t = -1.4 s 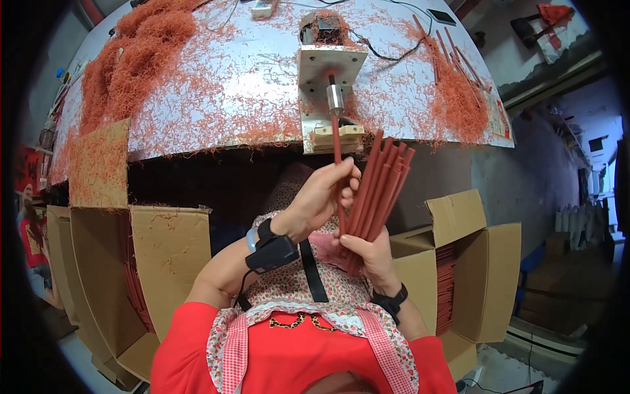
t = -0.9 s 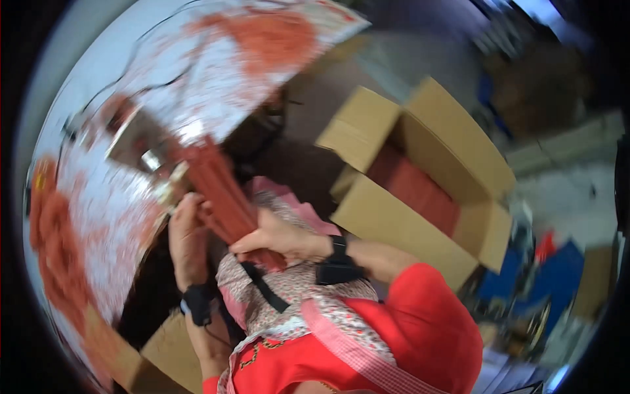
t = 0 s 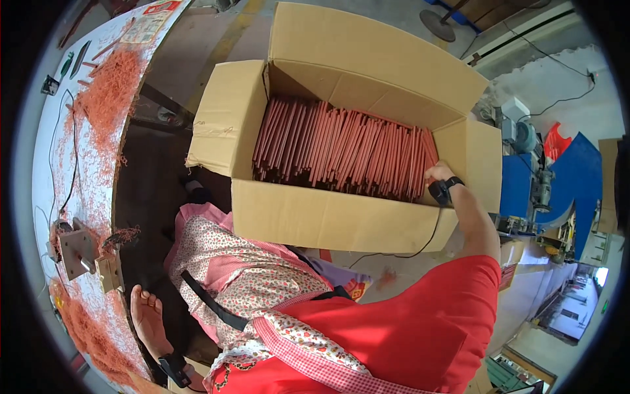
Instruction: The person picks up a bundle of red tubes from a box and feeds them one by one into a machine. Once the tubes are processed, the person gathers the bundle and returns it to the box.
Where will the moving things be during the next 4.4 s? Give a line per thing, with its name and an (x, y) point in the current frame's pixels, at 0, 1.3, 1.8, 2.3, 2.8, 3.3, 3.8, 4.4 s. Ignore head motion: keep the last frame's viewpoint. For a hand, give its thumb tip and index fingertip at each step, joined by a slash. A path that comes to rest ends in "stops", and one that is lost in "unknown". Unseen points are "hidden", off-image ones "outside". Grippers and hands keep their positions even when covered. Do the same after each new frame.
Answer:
bundle of red tubes: hidden hidden hidden (275, 386) outside outside (168, 318) (153, 314)
left hand: (134, 295)/(136, 286) (150, 334)/(153, 327) outside (273, 373)/(263, 386) outside outside (158, 329)/(151, 309) (134, 308)/(131, 293)
right hand: (425, 177)/(431, 172) (387, 118)/(388, 120) (238, 105)/(237, 91) (208, 104)/(209, 86) (191, 149)/(191, 129) (84, 274)/(76, 265) (102, 297)/(114, 298) (142, 282)/(145, 280)

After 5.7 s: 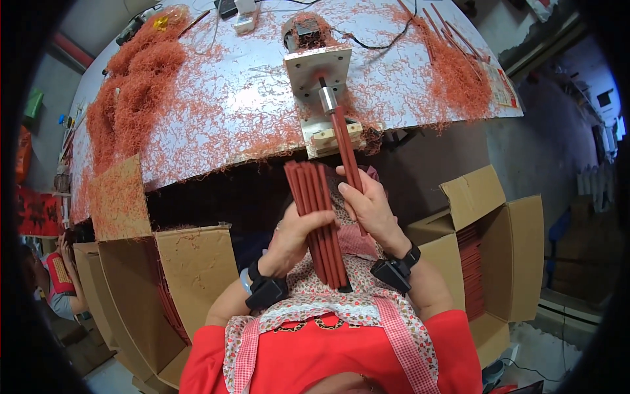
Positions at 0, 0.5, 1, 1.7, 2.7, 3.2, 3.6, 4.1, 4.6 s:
bundle of red tubes: (317, 222) (308, 204) (325, 213) (318, 187) (323, 183) (330, 212) (318, 189) (324, 182) (335, 204)
left hand: (333, 211)/(330, 196) (327, 198)/(323, 179) (342, 203)/(341, 195) (335, 178)/(336, 169) (340, 177)/(339, 167) (339, 220)/(340, 210) (333, 190)/(332, 178) (336, 177)/(333, 165) (337, 209)/(341, 204)
right hand: (345, 183)/(338, 173) (344, 186)/(336, 173) (347, 189)/(347, 167) (349, 198)/(347, 183) (345, 201)/(342, 194) (351, 200)/(349, 187) (348, 197)/(346, 189) (346, 197)/(345, 184) (347, 193)/(349, 171)

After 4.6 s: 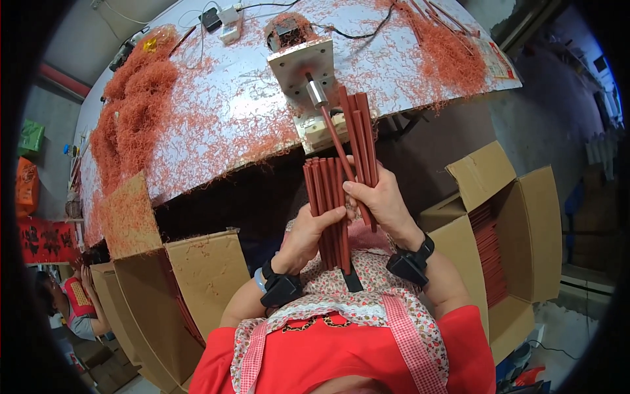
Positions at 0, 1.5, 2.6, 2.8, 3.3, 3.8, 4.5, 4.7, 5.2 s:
bundle of red tubes: (337, 197) (326, 174) (350, 183) (353, 177) (349, 172) (357, 180) (359, 168) (367, 176) (364, 168)
left hand: (339, 202)/(344, 197) (336, 166)/(340, 163) (342, 161)/(348, 164) (347, 158)/(353, 160) (342, 154)/(347, 155) (346, 155)/(353, 163) (342, 147)/(353, 157) (340, 148)/(351, 156) (340, 143)/(350, 149)
right hand: (347, 185)/(347, 162) (345, 213)/(350, 189) (355, 221)/(356, 203) (357, 210)/(358, 193) (356, 209)/(358, 196) (356, 215)/(356, 197) (357, 205)/(355, 183) (353, 214)/(353, 190) (356, 208)/(354, 190)

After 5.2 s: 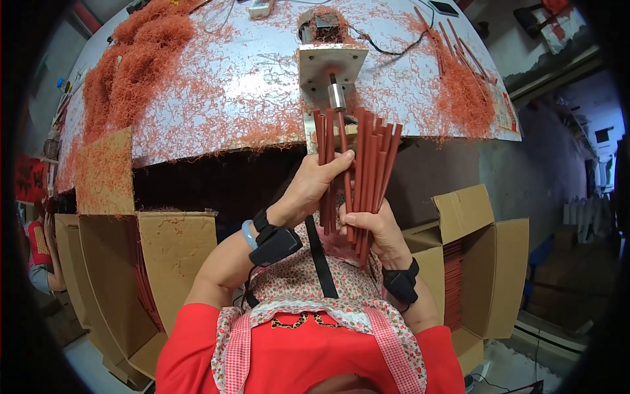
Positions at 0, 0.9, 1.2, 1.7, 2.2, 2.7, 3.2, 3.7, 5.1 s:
bundle of red tubes: (364, 182) (342, 191) (377, 199) (375, 195) (364, 196) (378, 194) (379, 194) (387, 204) (312, 232)
left hand: (347, 152)/(354, 160) (344, 166)/(352, 168) (353, 168)/(357, 176) (352, 163)/(355, 174) (354, 155)/(362, 174) (352, 151)/(359, 167) (354, 154)/(360, 169) (353, 166)/(363, 181) (318, 206)/(325, 192)
right hand: (347, 220)/(348, 200) (333, 237)/(339, 201) (358, 236)/(359, 201) (357, 231)/(359, 198) (344, 239)/(349, 208) (354, 232)/(353, 204) (356, 227)/(358, 209) (361, 242)/(364, 214) (327, 200)/(335, 161)

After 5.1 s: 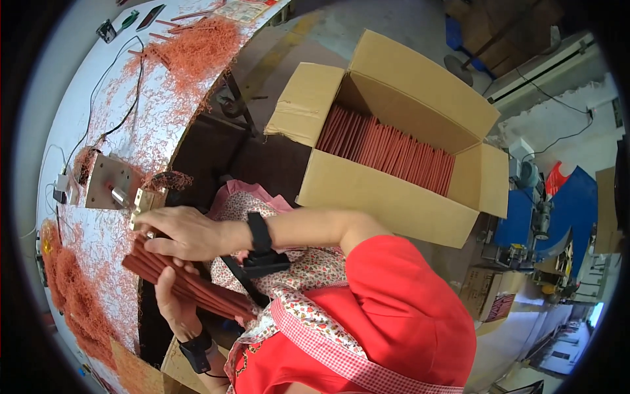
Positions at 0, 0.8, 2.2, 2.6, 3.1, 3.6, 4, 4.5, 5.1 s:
bundle of red tubes: (189, 285) (208, 282) (205, 278) (175, 258) (186, 257) (176, 253) (182, 251) (187, 267) (177, 254)
left hand: (171, 270)/(175, 251) (205, 272)/(207, 256) (205, 271)/(205, 259) (166, 244)/(166, 238) (175, 246)/(177, 236) (163, 242)/(162, 233) (175, 237)/(176, 230) (182, 260)/(179, 249) (167, 245)/(172, 239)
right hand: (157, 267)/(143, 239) (173, 221)/(172, 231) (190, 235)/(187, 234) (183, 231)/(178, 226) (181, 231)/(171, 216) (187, 233)/(180, 219) (185, 234)/(179, 222) (183, 238)/(180, 228) (173, 229)/(170, 218)

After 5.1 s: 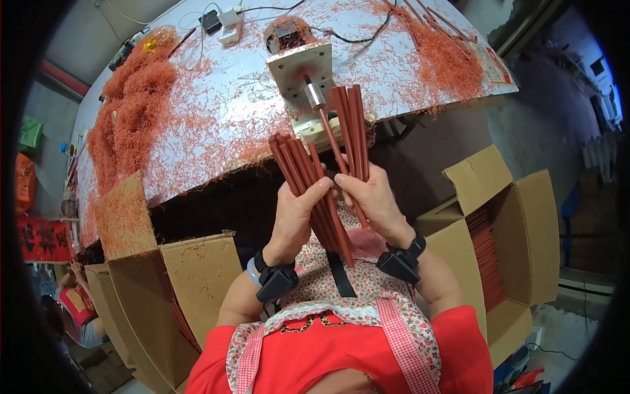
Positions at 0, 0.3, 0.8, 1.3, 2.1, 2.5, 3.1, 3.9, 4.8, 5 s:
bundle of red tubes: (321, 192) (324, 190) (329, 177) (330, 177) (339, 175) (332, 197) (346, 175) (339, 179) (341, 167) (342, 178)
left hand: (327, 180)/(330, 177) (327, 176)/(326, 173) (332, 161)/(332, 160) (330, 163)/(330, 156) (337, 169)/(344, 167) (332, 203)/(336, 198) (340, 164)/(347, 166) (337, 154)/(343, 157) (337, 154)/(342, 159) (335, 156)/(338, 161)
right hand: (341, 173)/(339, 159) (344, 191)/(341, 179) (341, 191)/(344, 179) (343, 188)/(342, 172) (343, 184)/(340, 169) (349, 184)/(348, 170) (354, 196)/(352, 185) (343, 208)/(345, 184) (350, 197)/(345, 178) (346, 207)/(345, 184)

